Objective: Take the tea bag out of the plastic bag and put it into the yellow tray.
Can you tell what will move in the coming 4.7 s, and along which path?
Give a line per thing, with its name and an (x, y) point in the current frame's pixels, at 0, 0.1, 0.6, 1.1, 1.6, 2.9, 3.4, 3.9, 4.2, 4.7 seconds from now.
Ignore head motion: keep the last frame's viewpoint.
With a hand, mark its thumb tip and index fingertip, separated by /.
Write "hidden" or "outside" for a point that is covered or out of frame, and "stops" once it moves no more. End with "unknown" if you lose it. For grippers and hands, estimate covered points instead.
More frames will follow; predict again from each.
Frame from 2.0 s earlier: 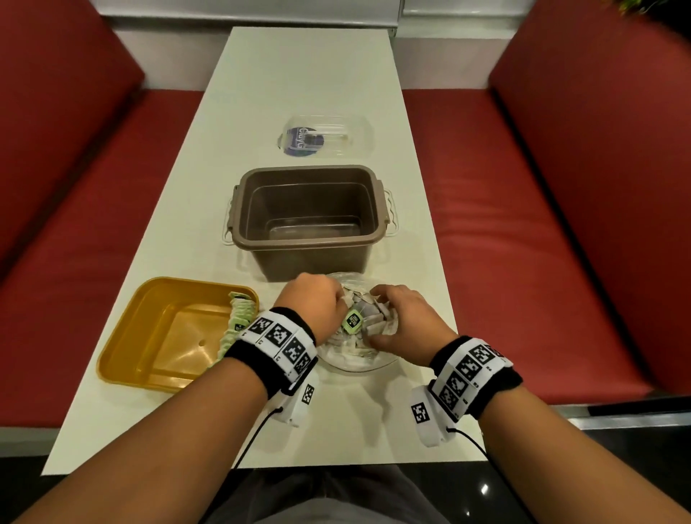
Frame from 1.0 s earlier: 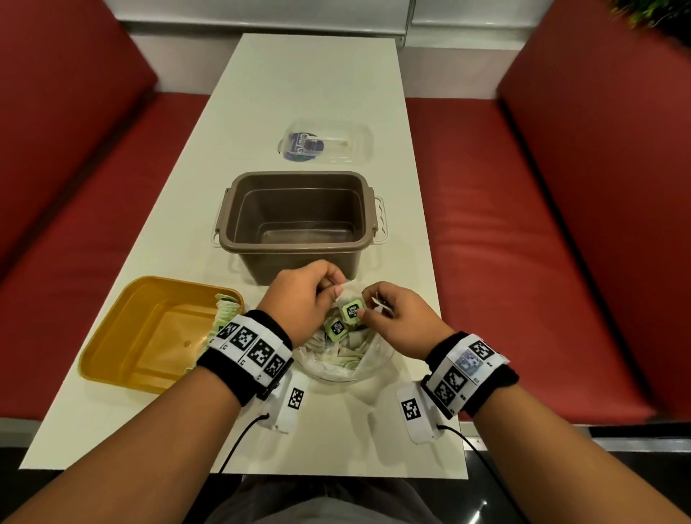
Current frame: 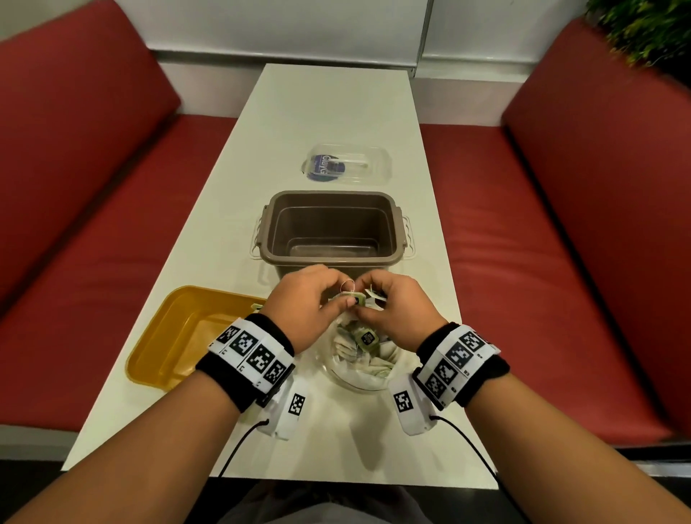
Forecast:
tea bag with green tag: (355, 298) (348, 298) (294, 293) (259, 308) (232, 379) (232, 380) (229, 378) stops
tea bag with green tag: (375, 296) (369, 299) (331, 295) (302, 312) (279, 353) (281, 354) (278, 340) (244, 318) (244, 313) (238, 311)
left hand: (354, 300)/(354, 291) (345, 297)/(344, 293) (292, 287)/(287, 292) (256, 304)/(258, 305) (232, 374)/(231, 371) (227, 385)/(229, 348) (241, 371)/(230, 337) (224, 311)/(222, 306) (210, 318)/(235, 303) (226, 306)/(231, 300)
right hand: (350, 310)/(351, 295) (342, 315)/(345, 287) (302, 310)/(308, 272) (261, 317)/(272, 313) (250, 371)/(256, 339) (253, 373)/(274, 346) (265, 347)/(271, 332) (244, 322)/(239, 324) (252, 317)/(242, 298) (235, 318)/(243, 318)

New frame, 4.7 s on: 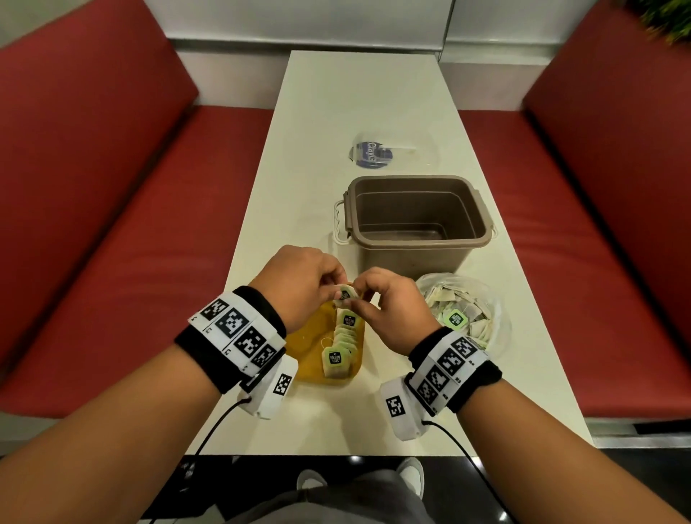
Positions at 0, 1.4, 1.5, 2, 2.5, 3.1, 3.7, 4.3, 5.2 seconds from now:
tea bag with green tag: (345, 295) (324, 300) (323, 300) (323, 300) (323, 300) (323, 300) hidden hidden hidden
tea bag with green tag: hidden hidden hidden hidden (471, 317) (465, 317) (477, 283) (435, 279) (320, 303)
tea bag with green tag: hidden hidden (459, 318) (458, 320) (472, 298) (504, 300) (501, 287) (451, 285) (368, 302)
left hand: (343, 289)/(344, 284) (437, 302)/(430, 304) (453, 308)/(448, 313) (441, 307)/(448, 308) (468, 298)/(472, 288) (463, 327)/(445, 320) (476, 278)/(477, 277) (433, 273)/(428, 274) (317, 307)/(296, 300)
right hand: (343, 302)/(354, 301) (460, 310)/(456, 289) (467, 327)/(466, 293) (474, 340)/(469, 298) (479, 315)/(471, 281) (502, 305)/(503, 299) (477, 305)/(476, 282) (420, 288)/(425, 289) (356, 311)/(355, 287)

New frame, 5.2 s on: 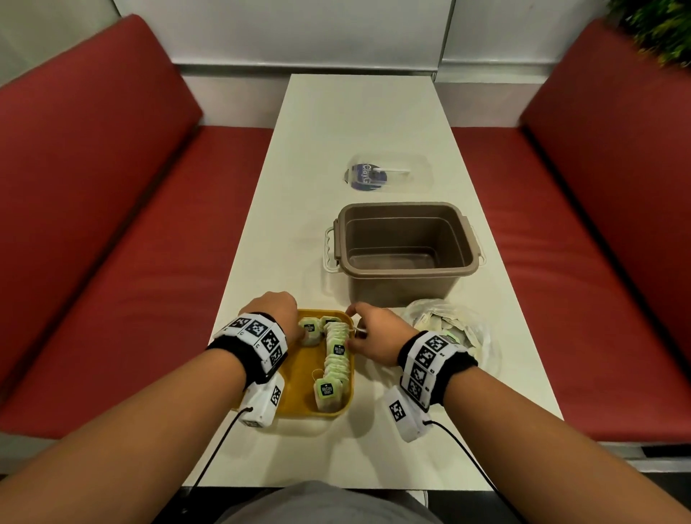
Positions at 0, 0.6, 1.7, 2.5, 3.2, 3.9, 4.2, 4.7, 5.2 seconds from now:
clear plastic bag of tea bags: (453, 333) (453, 333) (453, 333) (453, 333) (453, 333) (453, 333) (453, 333) (456, 348) (453, 347)
tea bag with green tag: (357, 330) (362, 329) (335, 308) (338, 298) (317, 333) stops
tea bag with green tag: hidden hidden hidden hidden hidden hidden hidden (451, 341) (464, 330)
left hand: (307, 334)/(286, 327) (305, 338)/(292, 337) (332, 297)/(335, 294) (333, 294)/(332, 290) (307, 334)/(295, 329) (312, 356)/(291, 345) (360, 319)/(353, 314) (452, 340)/(429, 344) (460, 325)/(459, 323)
right hand: (345, 340)/(345, 314) (346, 341)/(350, 314) (337, 313)/(338, 307) (328, 312)/(331, 306) (348, 337)/(347, 310) (345, 339)/(348, 306) (420, 318)/(414, 311) (463, 373)/(458, 313) (470, 348)/(460, 311)

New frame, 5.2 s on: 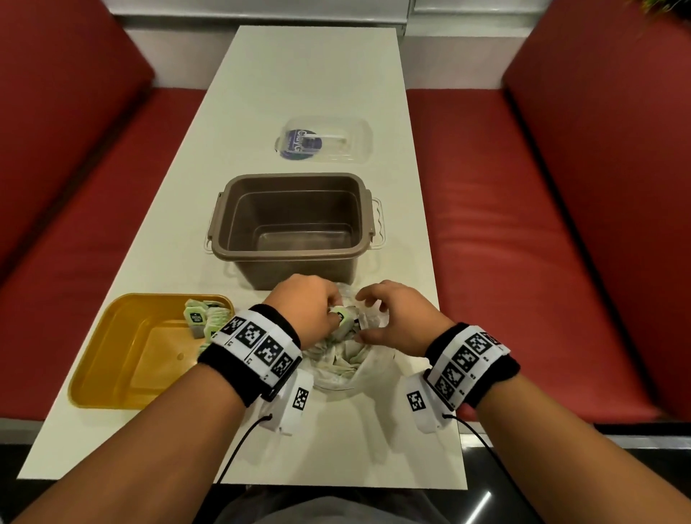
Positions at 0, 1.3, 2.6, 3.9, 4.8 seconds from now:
tea bag with green tag: hidden (334, 317) (185, 341) hidden hidden
tea bag with green tag: (343, 319) (359, 315) (240, 329) (227, 312) (177, 331)
left hand: (339, 313)/(340, 311) (333, 316)/(327, 316) (182, 351)/(183, 335) (184, 321)/(185, 310) (159, 324)/(170, 325)
right hand: (354, 337)/(354, 296) (326, 329)/(330, 325) (218, 331)/(229, 293) (218, 319)/(220, 319) (217, 325)/(226, 294)

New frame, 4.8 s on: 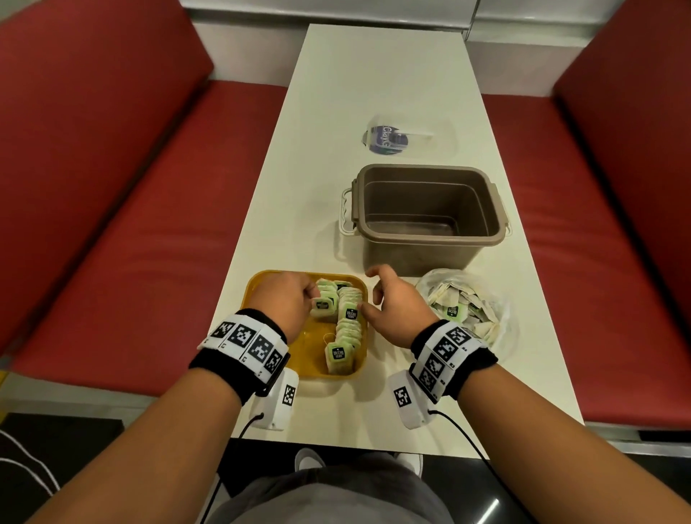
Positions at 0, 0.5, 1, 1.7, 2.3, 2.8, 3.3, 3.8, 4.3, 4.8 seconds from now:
clear plastic bag of tea bags: (464, 310) (464, 310) (464, 310) (464, 310) (482, 317) (480, 319) (475, 325) (477, 319) stops
tea bag with green tag: (323, 306) (327, 314) (328, 306) (333, 306) stops
tea bag with green tag: hidden hidden hidden hidden hidden hidden (468, 311) (483, 314) (489, 311) (495, 318)
left hand: (309, 298)/(317, 299) (322, 332)/(311, 305) (326, 313)/(314, 305) (390, 278)/(388, 265) (466, 317)/(451, 264) (464, 360)/(435, 271) (473, 330)/(452, 286) (473, 289)/(476, 292) (461, 312)/(463, 305) (455, 302)/(457, 304)
right hand: (360, 302)/(363, 274) (362, 310)/(359, 282) (362, 310)/(360, 282) (440, 284)/(430, 277) (493, 298)/(484, 262) (491, 350)/(488, 283) (492, 364)/(488, 283) (484, 321)/(477, 290) (499, 294)/(498, 297) (499, 298)/(482, 292)

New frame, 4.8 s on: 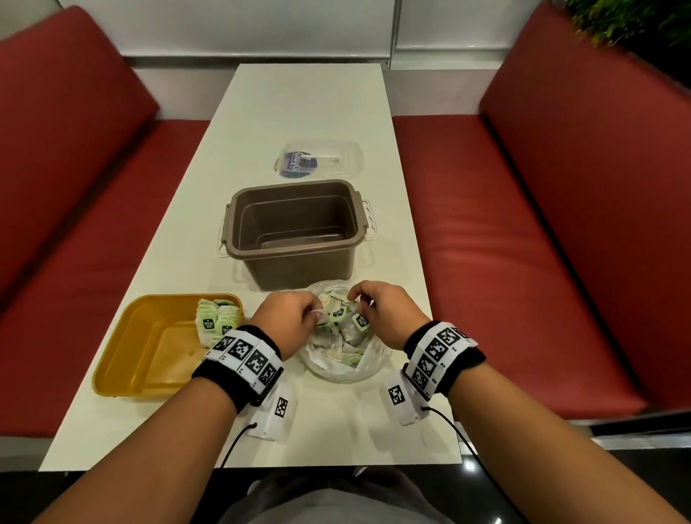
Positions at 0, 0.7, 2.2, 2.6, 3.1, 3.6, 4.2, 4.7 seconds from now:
tea bag with green tag: (336, 316) (294, 283) (200, 345) (209, 333) (213, 330) hidden hidden hidden
tea bag with green tag: (360, 323) hidden (231, 322) (226, 318) (228, 319) (209, 315) (200, 323) (197, 348)
left hand: (320, 311)/(322, 313) (274, 280)/(284, 280) (189, 345)/(190, 338) (196, 335)/(198, 333) (207, 335)/(202, 335) (207, 323)/(202, 318) (196, 331)/(193, 330) (192, 354)/(187, 358)
right hand: (363, 304)/(348, 300) (303, 286)/(306, 284) (224, 337)/(223, 320) (212, 321)/(221, 325) (217, 316)/(230, 319) (212, 318)/(210, 310) (199, 317)/(202, 315) (228, 339)/(239, 298)

